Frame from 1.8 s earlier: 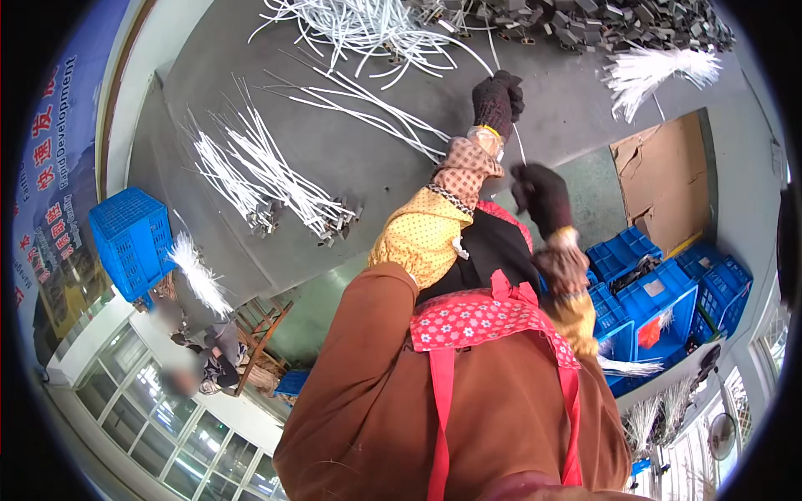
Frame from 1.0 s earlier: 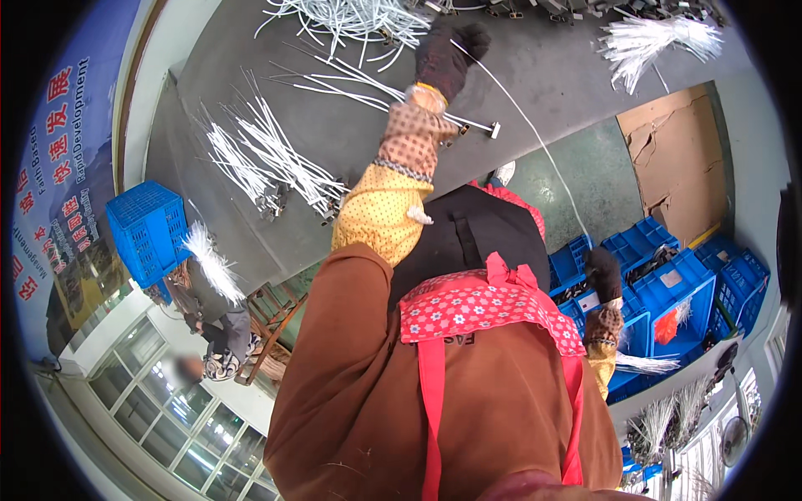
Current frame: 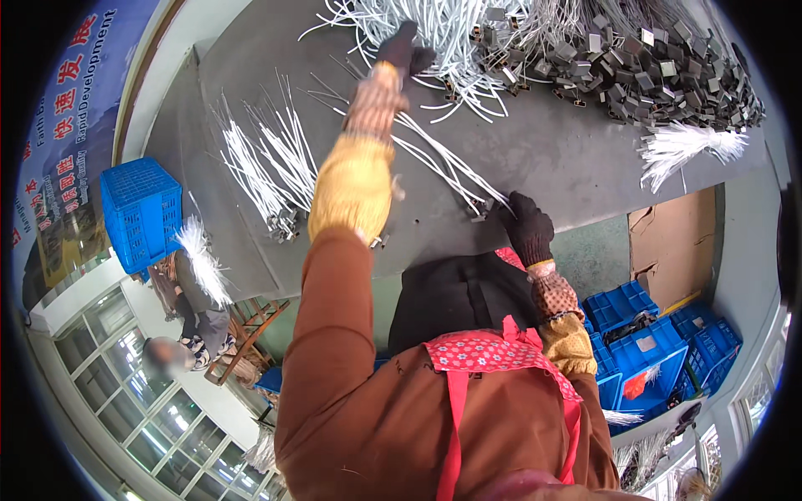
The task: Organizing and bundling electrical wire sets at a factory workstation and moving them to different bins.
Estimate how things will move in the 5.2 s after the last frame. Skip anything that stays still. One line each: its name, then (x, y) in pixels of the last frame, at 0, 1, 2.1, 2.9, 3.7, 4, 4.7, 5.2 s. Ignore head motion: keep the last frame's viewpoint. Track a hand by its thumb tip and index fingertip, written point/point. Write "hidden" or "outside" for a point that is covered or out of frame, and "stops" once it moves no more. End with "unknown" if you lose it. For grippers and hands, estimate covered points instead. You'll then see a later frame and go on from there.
white sleeve tube: hidden (371, 104) (431, 88) (446, 148) hidden hidden hidden hidden
thin wire with connector: hidden (535, 106) (569, 230) (463, 162) hidden hidden hidden hidden
white sleeve tube: hidden (363, 112) (414, 91) (397, 122) (445, 82) (444, 85) (425, 146) (442, 150)
thin wire with connector: hidden hidden hidden hidden (560, 232) (566, 234) (447, 162) (459, 164)
left hand: (408, 22)/(423, 42) (471, 173)/(479, 162) (502, 112)/(514, 122) (470, 175)/(475, 202) (512, 95)/(521, 103) (511, 92)/(525, 101) (513, 225)/(511, 205) (423, 75)/(421, 63)
right hand: (502, 213)/(513, 197) (526, 147)/(521, 152) (592, 328)/(594, 331) (508, 92)/(522, 91) (577, 349)/(579, 352) (584, 343)/(587, 346) (521, 229)/(517, 231) (502, 213)/(514, 197)

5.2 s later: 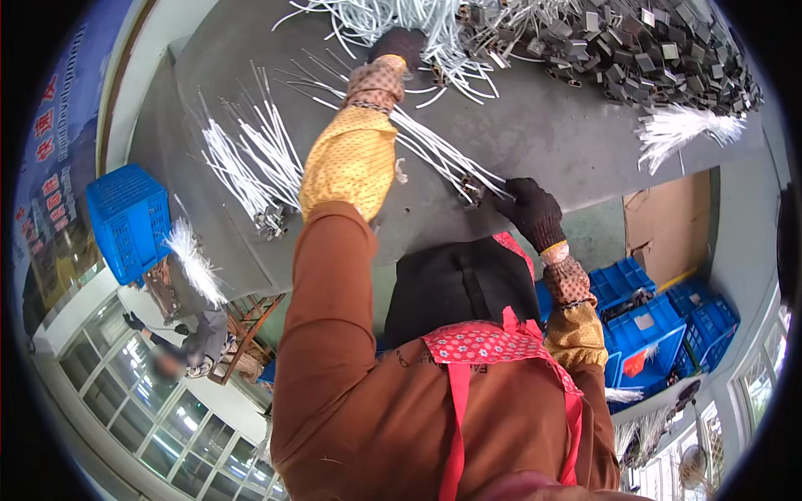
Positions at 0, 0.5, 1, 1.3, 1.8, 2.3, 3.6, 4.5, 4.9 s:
white sleeve tube: hidden (184, 137) (468, 81) (431, 66) (420, 64) (420, 69) (444, 127) hidden hidden
thin wire with connector: hidden hidden (547, 193) (564, 209) (562, 206) (551, 201) (469, 146) hidden hidden
left hand: (409, 57)/(406, 45) (263, 151)/(266, 123) (542, 113)/(546, 120) (479, 70)/(501, 80) (467, 65)/(488, 71) (472, 67)/(485, 73) (525, 183)/(530, 182) (381, 23)/(372, 21) (412, 24)/(408, 23)
right hand: (498, 199)/(509, 182) (490, 70)/(489, 74) (548, 293)/(552, 282) (586, 307)/(576, 308) (588, 306)/(578, 308) (579, 308)/(570, 307) (542, 235)/(531, 224) (498, 88)/(519, 83) (500, 85)/(513, 78)

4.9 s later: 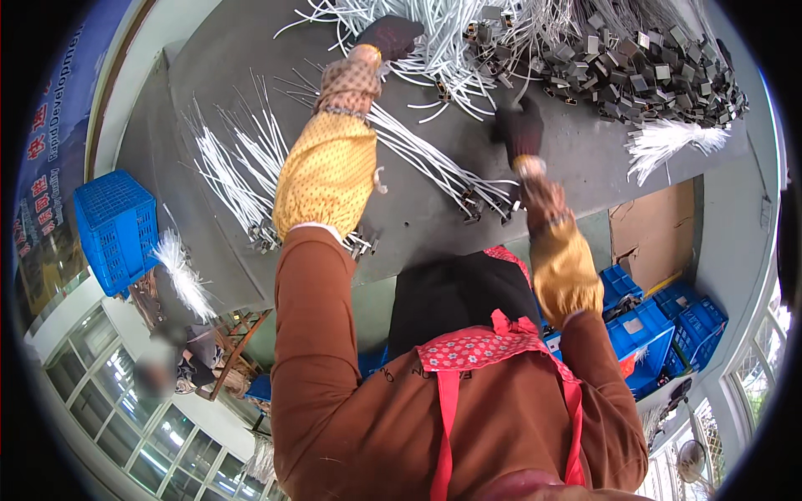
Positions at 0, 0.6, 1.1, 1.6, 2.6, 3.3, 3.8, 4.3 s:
white sleeve tube: hidden (410, 11) (255, 101) (447, 109) (445, 153) hidden hidden hidden
thin wire with connector: (528, 75) (532, 97) (535, 95) (551, 237) (467, 171) hidden hidden hidden
white sleeve tube: hidden hidden hidden hidden hidden (384, 58) (254, 82) (450, 87)
thin wire with connector: hidden hidden hidden hidden hidden hidden (523, 69) (555, 229)
left hand: (421, 39)/(417, 37) (424, 24)/(430, 36) (398, 161)/(417, 144) (508, 127)/(519, 132) (505, 218)/(504, 214) (447, 45)/(442, 70) (368, 174)/(378, 155) (523, 130)/(522, 129)
right hand: (504, 104)/(515, 97) (523, 155)/(520, 154) (529, 160)/(524, 157) (568, 325)/(568, 320) (512, 209)/(506, 200) (490, 168)/(501, 157) (514, 100)/(513, 96) (568, 319)/(566, 310)

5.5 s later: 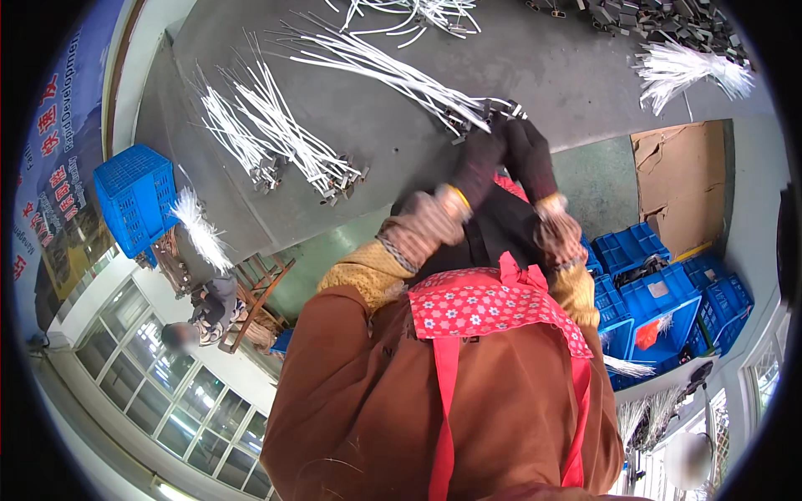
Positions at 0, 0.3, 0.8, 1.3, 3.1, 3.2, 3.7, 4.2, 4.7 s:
white sleeve tube: hidden hidden (408, 45) (400, 53) outside outside (387, 58) (415, 70) hidden
thin wire with connector: hidden hidden hidden hidden (565, 144) (543, 149) (415, 73) (434, 80) hidden
left hand: (496, 146)/(501, 141) (413, 54)/(386, 31) (426, 72)/(433, 90) (418, 136)/(424, 155) (472, 3)/(495, 12) (472, 28)/(494, 35) (482, 113)/(481, 118) outside (214, 103)/(201, 54)
right hand: (505, 144)/(501, 129) (476, 125)/(481, 111) (472, 111)/(484, 97) (412, 52)/(403, 46) (606, 258)/(597, 253) (590, 259)/(584, 253) (503, 131)/(492, 126) (501, 121)/(499, 108) (441, 10)/(448, 16)

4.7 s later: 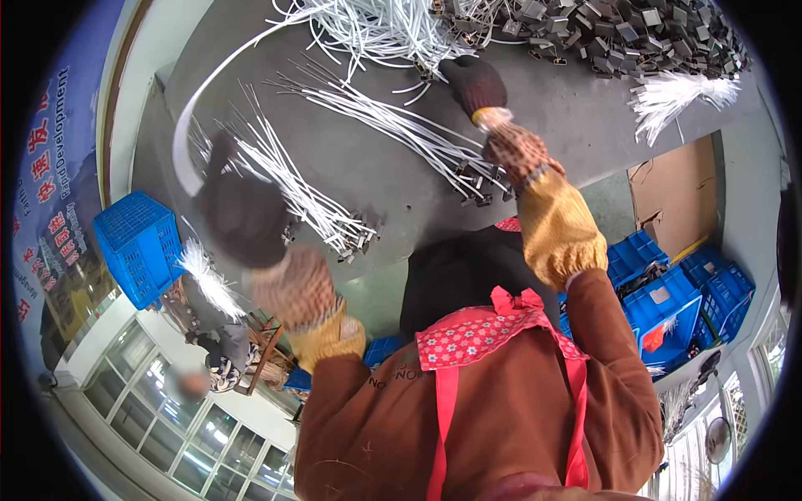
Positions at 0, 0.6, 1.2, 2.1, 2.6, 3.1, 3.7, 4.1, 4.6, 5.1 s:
white sleeve tube: (200, 88) (360, 61) (458, 47) (391, 60) (371, 70) (475, 118) (439, 124) (432, 115) (432, 115) hidden
thin wire with connector: hidden (502, 50) (570, 197) (540, 203) (532, 200) (493, 141) (458, 133) (450, 120) (450, 120) hidden
white sleeve tube: hidden hidden hidden hidden hidden hidden hidden (390, 36) (238, 168) (441, 35)
left hand: (247, 207)/(221, 151) (446, 90)/(454, 97) (511, 73)/(518, 77) (442, 80)/(460, 85) (415, 82)/(428, 82) (539, 198)/(537, 191) (426, 76)/(419, 92) (414, 61)/(417, 69) (324, 158)/(333, 148) (526, 83)/(533, 89)
right hand: (447, 63)/(452, 66) (482, 102)/(483, 104) (597, 294)/(589, 294) (593, 301)/(587, 299) (594, 298)/(587, 295) (555, 239)/(543, 232) (509, 178)/(505, 164) (501, 128)/(503, 118) (434, 47)/(443, 50) (517, 174)/(515, 179)

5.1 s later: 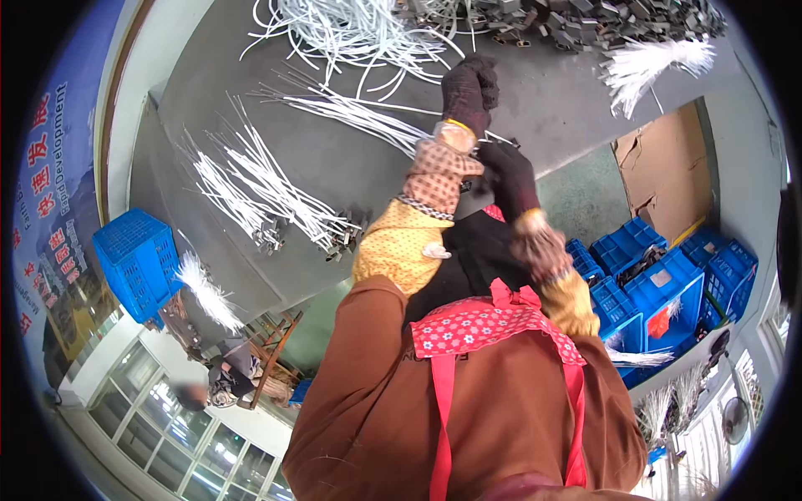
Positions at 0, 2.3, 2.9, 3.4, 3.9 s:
white sleeve tube: (407, 31) (417, 109) (417, 109) hidden hidden
thin wire with connector: (474, 44) (451, 115) (451, 115) (451, 115) hidden
white sleeve tube: hidden (364, 12) (317, 96) (380, 60) (437, 26)
thin wire with connector: hidden hidden hidden (492, 33) (523, 148)
left hand: (490, 65)/(498, 70) (381, 32)/(390, 41) (381, 140)/(395, 138) (448, 96)/(453, 110) (509, 68)/(513, 71)
right hand: (491, 153)/(490, 159) (483, 93)/(492, 82) (441, 35)/(441, 15) (499, 65)/(509, 61) (538, 233)/(534, 230)

